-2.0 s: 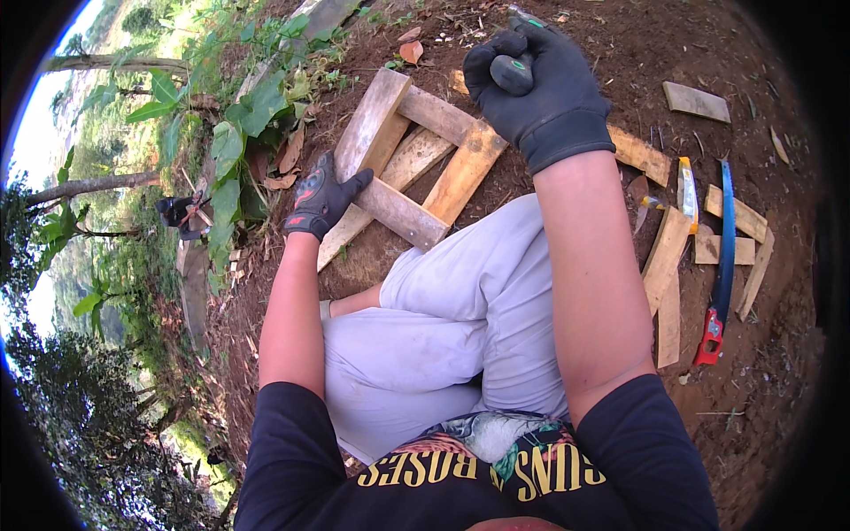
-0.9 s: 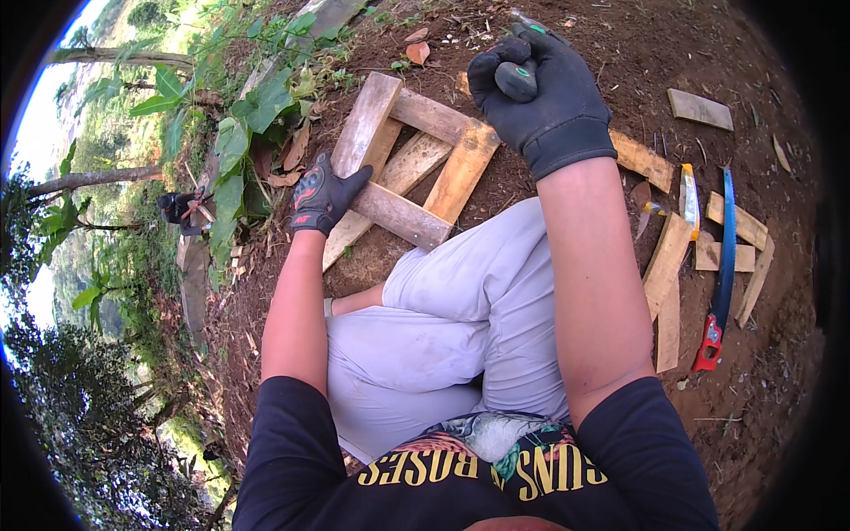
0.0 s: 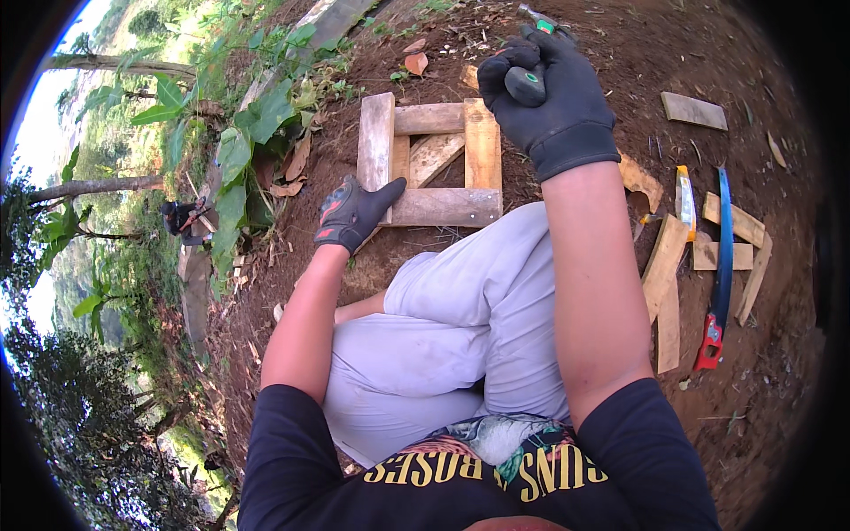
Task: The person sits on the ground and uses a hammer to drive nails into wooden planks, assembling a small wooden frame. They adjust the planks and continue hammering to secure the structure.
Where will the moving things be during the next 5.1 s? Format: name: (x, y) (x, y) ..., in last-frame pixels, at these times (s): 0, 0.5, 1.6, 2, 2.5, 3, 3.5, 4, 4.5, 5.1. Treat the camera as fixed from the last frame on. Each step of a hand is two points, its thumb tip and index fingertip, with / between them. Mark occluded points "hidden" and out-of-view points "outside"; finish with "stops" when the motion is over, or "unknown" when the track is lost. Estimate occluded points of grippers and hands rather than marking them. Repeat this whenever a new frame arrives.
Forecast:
green-handled claw hammer: (539, 42) (532, 44) (541, 41) (532, 41) (530, 42) (535, 40) (596, 43) (519, 30) (623, 91) (690, 257)
square wooden frame: (429, 161) (442, 176) stops
left hand: (403, 187)/(366, 197) (411, 194)/(399, 226) (385, 145)/(387, 160) (387, 148)/(387, 162) (386, 149)/(390, 159) (351, 144)/(336, 138) (438, 234)/(442, 191) (362, 169)/(360, 160) stops
right hand: (531, 32)/(531, 43) (529, 33)/(534, 42) (520, 37)/(527, 47) (515, 37)/(523, 48) (521, 37)/(523, 48) (521, 35)/(525, 47) (516, 28)/(504, 37) (456, 35)/(453, 47) (631, 141)/(644, 137) (689, 280)/(697, 283)

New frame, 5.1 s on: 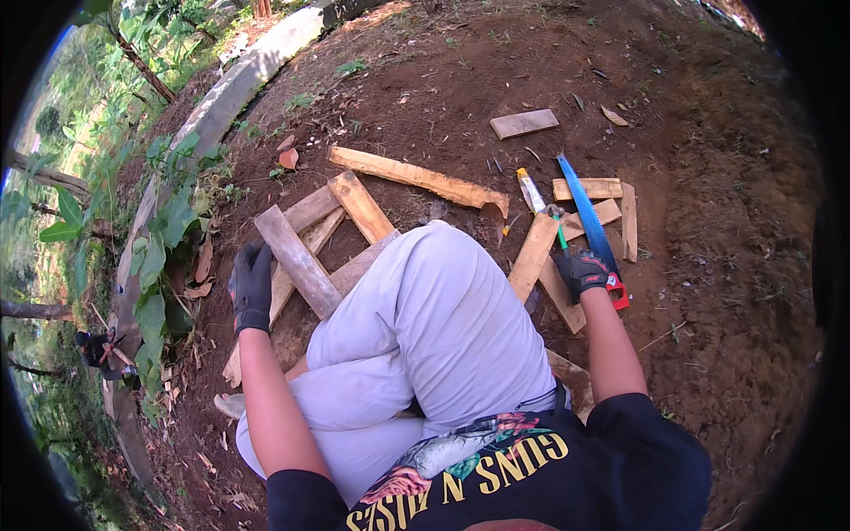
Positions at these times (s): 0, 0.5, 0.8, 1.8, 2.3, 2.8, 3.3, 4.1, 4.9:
short gray-brown plank: (523, 123) (525, 122) (523, 125) (282, 176) (299, 207) stops
short pale yellow plank: (533, 256) (533, 256) (533, 256) (533, 256) (533, 256) (533, 256) (530, 258) (201, 223) (234, 243)
left hand: (267, 247)/(261, 246) (251, 255)/(245, 253) (247, 260)/(245, 256) (246, 234)/(263, 231) (282, 230)/(271, 230) (271, 230)/(272, 231) (259, 232)/(265, 231) (195, 214)/(213, 209) (225, 243)/(232, 247)
right hand: (566, 254)/(576, 254) (512, 113)/(537, 121) (501, 114)/(534, 129) (338, 181)/(315, 149) (344, 193)/(317, 175) (338, 200)/(320, 175) (522, 255)/(552, 236) (293, 185)/(245, 146) (319, 136)/(327, 108)

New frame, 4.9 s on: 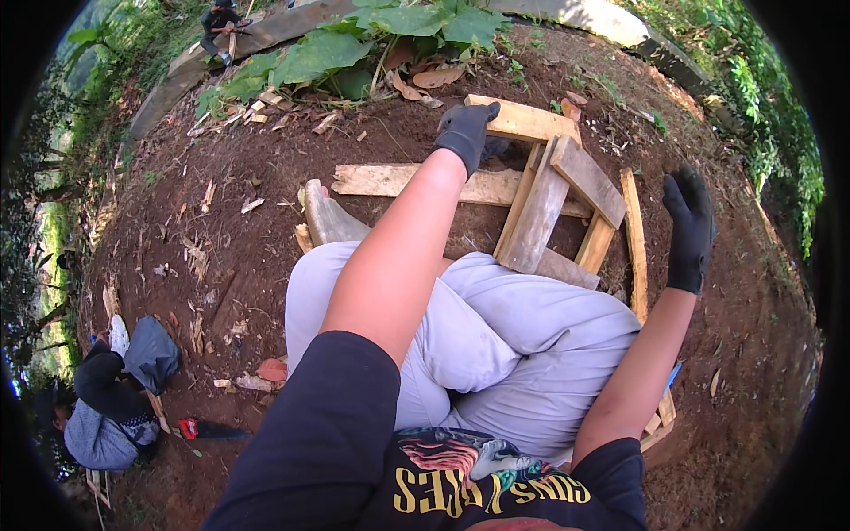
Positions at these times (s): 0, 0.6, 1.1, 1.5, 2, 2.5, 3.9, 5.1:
short gray-brown plank: (588, 181) (588, 181) (583, 176) (564, 159) (565, 160) (568, 163) (523, 238) (650, 337)
short pale yellow plank: (523, 122) (530, 172) (527, 159) (515, 156) (518, 162) (516, 161) (483, 232) (503, 210)
left hand: (496, 102)/(488, 108) (520, 157)/(513, 154) (522, 143)/(509, 139) (512, 152)/(502, 160) (521, 162)/(509, 168) (513, 164)/(494, 148) (489, 254)/(458, 244) (469, 262)/(477, 180)
right hand: (668, 180)/(681, 168) (638, 185)/(638, 168) (576, 175)/(598, 141) (550, 160)/(568, 135) (547, 163)/(567, 141) (548, 161)/(568, 134) (511, 247)/(499, 189) (647, 318)/(664, 318)

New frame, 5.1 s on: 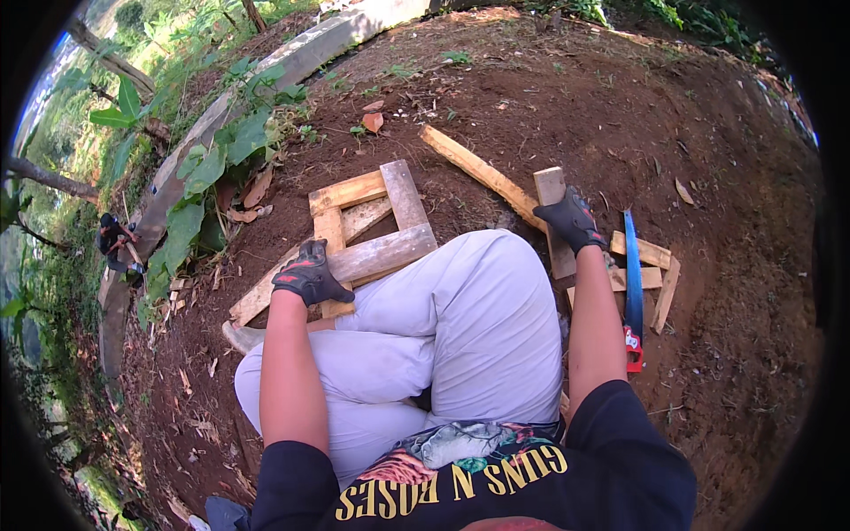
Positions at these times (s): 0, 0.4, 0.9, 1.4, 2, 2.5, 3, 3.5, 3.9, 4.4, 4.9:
short gray-brown plank: (556, 222) (546, 235) (546, 235) (546, 235) (546, 235) (546, 235) (546, 235) (546, 235) (546, 235) (538, 230) (532, 201)
left hand: (351, 300)/(319, 240) (332, 296)/(301, 250) (311, 282)/(288, 238) (316, 293)/(289, 249) (322, 292)/(294, 254) (320, 288)/(289, 254) (324, 287)/(287, 258) (469, 318)/(471, 275) (522, 361)/(542, 344) (461, 357)/(462, 347) (387, 386)/(387, 373)
right hand: (538, 211)/(561, 194) (549, 308)/(564, 294) (535, 335)/(555, 312) (573, 260)/(577, 256) (565, 201)/(568, 202) (565, 205)/(569, 206) (565, 200)/(567, 206) (557, 291)/(555, 290) (540, 351)/(542, 331) (525, 227)/(555, 206) (521, 212)/(542, 182)

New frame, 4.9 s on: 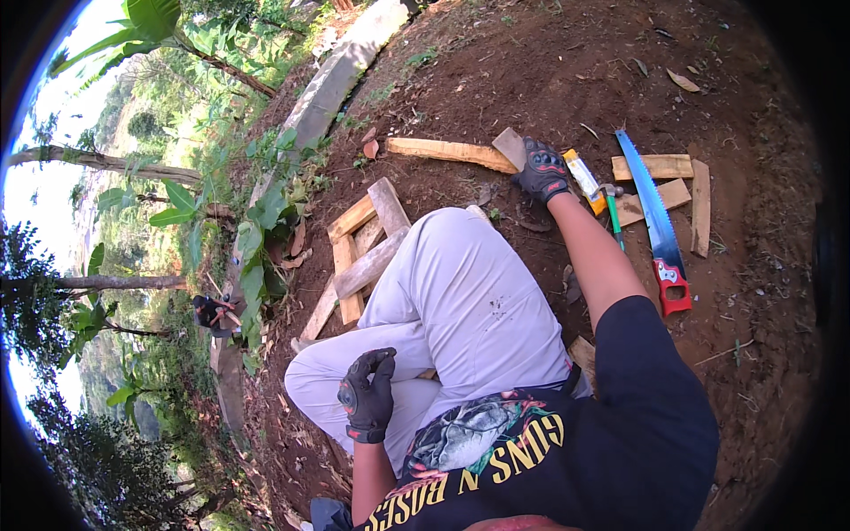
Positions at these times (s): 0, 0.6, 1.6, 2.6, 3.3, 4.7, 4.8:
short gray-brown plank: (523, 162) (539, 177) (535, 203) stops
left hand: (389, 363)/(388, 352) (401, 355)/(396, 347) (433, 260)/(432, 253) (520, 151)/(516, 151) (522, 150)/(516, 149) (526, 156)/(519, 152) (531, 161)/(526, 157)
right hand: (516, 177)/(528, 140) (525, 185)/(550, 162) (601, 235)/(624, 220) (599, 232)/(619, 217) (599, 232)/(619, 217) (619, 257)/(628, 246) (623, 253)/(630, 243)

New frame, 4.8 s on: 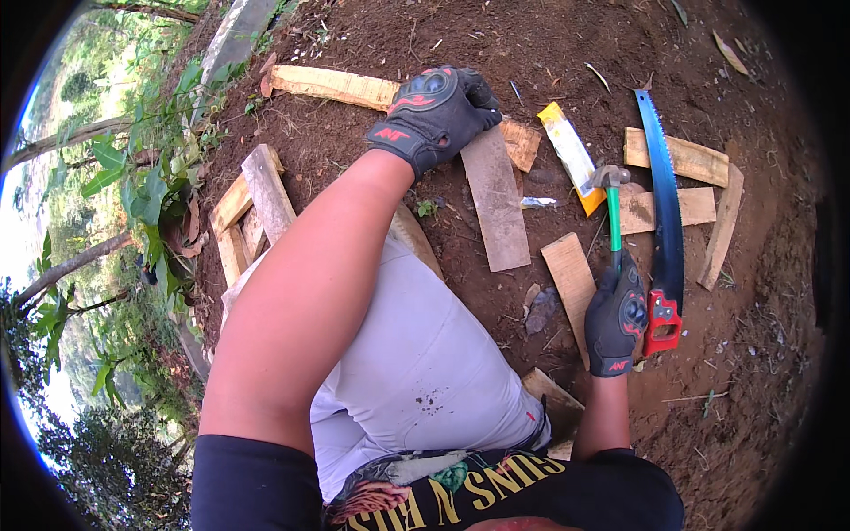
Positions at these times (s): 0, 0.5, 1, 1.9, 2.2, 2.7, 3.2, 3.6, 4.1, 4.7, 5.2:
green-handled claw hammer: (615, 239) (552, 184) (575, 170) (529, 177) (565, 190) (548, 200) (587, 198) (598, 185) (555, 185) (586, 192) (565, 185)
short gray-brown plank: (495, 194) (495, 194) (495, 194) (495, 194) (495, 194) (490, 180) (499, 199) (483, 182) (481, 179) (484, 176) (485, 171)
left hand: (492, 116)/(484, 107) (491, 110)/(479, 100) (493, 108)/(476, 100) (494, 113)/(475, 103) (457, 127)/(420, 119) (529, 183)/(464, 154) (533, 205)/(459, 162) (512, 190)/(454, 165) (516, 196)/(457, 163) (514, 195)/(461, 163) (511, 188)/(461, 160)
right hand: (612, 270)/(623, 254) (559, 234)/(561, 207) (567, 225)/(567, 193) (537, 219)/(535, 192) (538, 237)/(561, 212) (523, 250)/(537, 226) (572, 254)/(584, 225) (575, 243)/(590, 210) (559, 243)/(571, 207) (568, 242)/(587, 207) (560, 244)/(575, 210)

